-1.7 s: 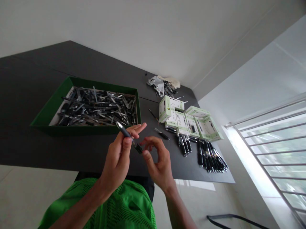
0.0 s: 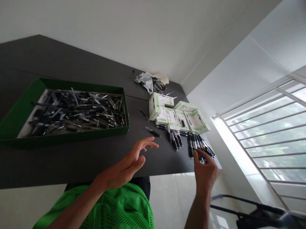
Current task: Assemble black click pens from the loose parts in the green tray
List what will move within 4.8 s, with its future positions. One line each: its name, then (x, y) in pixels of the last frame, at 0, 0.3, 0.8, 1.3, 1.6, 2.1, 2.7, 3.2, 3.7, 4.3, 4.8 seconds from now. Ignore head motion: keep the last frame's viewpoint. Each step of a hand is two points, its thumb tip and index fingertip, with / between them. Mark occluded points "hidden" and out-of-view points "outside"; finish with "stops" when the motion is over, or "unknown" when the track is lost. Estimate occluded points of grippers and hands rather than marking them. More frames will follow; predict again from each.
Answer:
black click pen (barrel): hidden hidden hidden hidden (172, 146) (127, 143) (115, 142) (117, 145) (126, 137) (132, 139) (136, 137)
thin ink refill: (144, 114) (144, 114) (144, 114) (144, 114) (144, 114) (144, 114) (144, 114) (142, 113) (140, 121) (135, 131) (139, 127)
left hand: (145, 157)/(154, 140) (148, 159)/(157, 146) (150, 164)/(157, 150) (146, 173)/(154, 171) (148, 160)/(155, 155) (131, 144)/(135, 146) (118, 142)/(125, 143) (117, 136)/(123, 137) (128, 137)/(134, 138) (135, 138)/(140, 139) (139, 137)/(143, 137)
right hand: (195, 151)/(196, 151) (196, 150)/(196, 150) (192, 144)/(192, 141) (175, 143)/(175, 142) (171, 144)/(171, 143) (145, 143)/(146, 150) (156, 123)/(154, 124) (146, 117)/(143, 118) (138, 127)/(139, 126) (151, 127)/(147, 118) (172, 116)/(171, 116)

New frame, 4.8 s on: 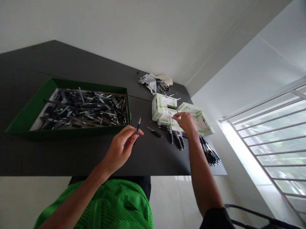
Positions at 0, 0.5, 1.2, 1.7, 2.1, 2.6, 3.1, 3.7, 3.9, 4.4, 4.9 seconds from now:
black click pen (barrel): (136, 135) (136, 134) (136, 134) (131, 133) (121, 127) (116, 128) (118, 128) (126, 137) (128, 137) (131, 139) (132, 139)
thin ink refill: (139, 125) (141, 126) (138, 127) (132, 124) (119, 117) (114, 117) (116, 117) (126, 130) (130, 131) (133, 134) (134, 135)
black pen grip with silver tip: hidden hidden hidden hidden hidden hidden (178, 137) (162, 123) (160, 121) (160, 120) (155, 123)
left hand: (139, 135)/(143, 136) (139, 134)/(145, 135) (138, 136)/(144, 135) (133, 133)/(139, 133) (122, 129)/(128, 129) (118, 129)/(124, 129) (119, 129)/(125, 130) (128, 138)/(134, 138) (130, 139)/(137, 137) (131, 141)/(137, 137) (131, 142)/(138, 138)
right hand: (175, 117)/(174, 117) (166, 112)/(164, 113) (146, 116)/(145, 117) (153, 121)/(149, 114) (151, 126)/(148, 126) (136, 124)/(130, 123) (172, 132)/(171, 130) (160, 125)/(160, 123) (159, 124)/(160, 121) (153, 120)/(153, 122) (148, 124)/(148, 124)

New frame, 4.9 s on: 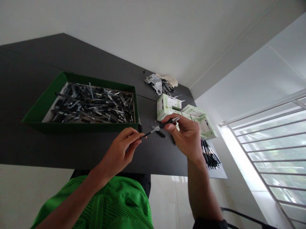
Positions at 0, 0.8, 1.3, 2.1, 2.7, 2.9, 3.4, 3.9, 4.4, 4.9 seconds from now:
black click pen (barrel): (142, 137) (144, 139) (146, 141) (150, 144) (147, 141) (145, 141) (142, 138) (152, 140) (164, 153) (193, 147)
black pen grip with silver tip: (168, 123) (155, 134) (154, 135) (160, 138) (157, 135) (154, 136) (154, 136) (152, 132) (159, 145) hidden
left hand: (140, 140)/(147, 136) (141, 142)/(148, 139) (144, 144)/(150, 144) (148, 147)/(153, 146) (149, 144)/(153, 144) (146, 144)/(151, 139) (141, 139)/(147, 138) (153, 144)/(159, 144) (171, 153)/(169, 155) (164, 147)/(165, 137)
right hand: (162, 124)/(160, 124) (149, 139)/(145, 135) (150, 144)/(143, 127) (150, 147)/(152, 139) (151, 141)/(149, 132) (151, 141)/(141, 133) (141, 138)/(143, 136) (149, 151)/(148, 146) (166, 161)/(167, 160) (192, 155)/(193, 152)

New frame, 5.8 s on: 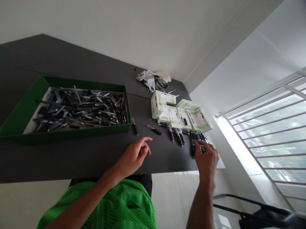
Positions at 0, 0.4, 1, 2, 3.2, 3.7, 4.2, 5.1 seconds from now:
clear and black pen barrel: hidden hidden hidden (146, 142) (137, 140) (139, 144) stops
left hand: (151, 146)/(153, 141) (150, 146)/(153, 142) (150, 147)/(153, 142) (149, 145)/(152, 138) (140, 145)/(143, 142) (141, 147)/(145, 145) stops

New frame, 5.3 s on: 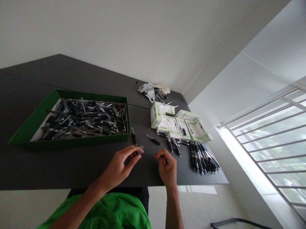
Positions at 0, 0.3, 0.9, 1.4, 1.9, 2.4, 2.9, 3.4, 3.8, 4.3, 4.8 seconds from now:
right hand: (162, 156)/(157, 160) (163, 158)/(159, 162) (160, 160)/(156, 166) (161, 148)/(154, 155) (160, 152)/(154, 160) (158, 156)/(154, 165) (157, 148)/(153, 149) (151, 150)/(150, 155) (161, 151)/(154, 147) (169, 153)/(163, 156) (166, 150)/(161, 154)

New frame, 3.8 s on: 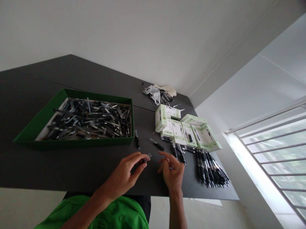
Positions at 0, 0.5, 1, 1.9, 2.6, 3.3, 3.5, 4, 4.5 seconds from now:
clear and black pen barrel: (158, 145) (158, 145) (158, 145) (158, 145) (158, 145) (158, 148) (155, 148) (148, 151) (145, 155)
right hand: (165, 159)/(158, 153) (173, 162)/(167, 164) (171, 158)/(165, 161) (167, 157)/(161, 160) (165, 156)/(160, 155) (159, 152)/(158, 148) (159, 152)/(158, 148) (154, 153)/(151, 151) (149, 158)/(144, 152)

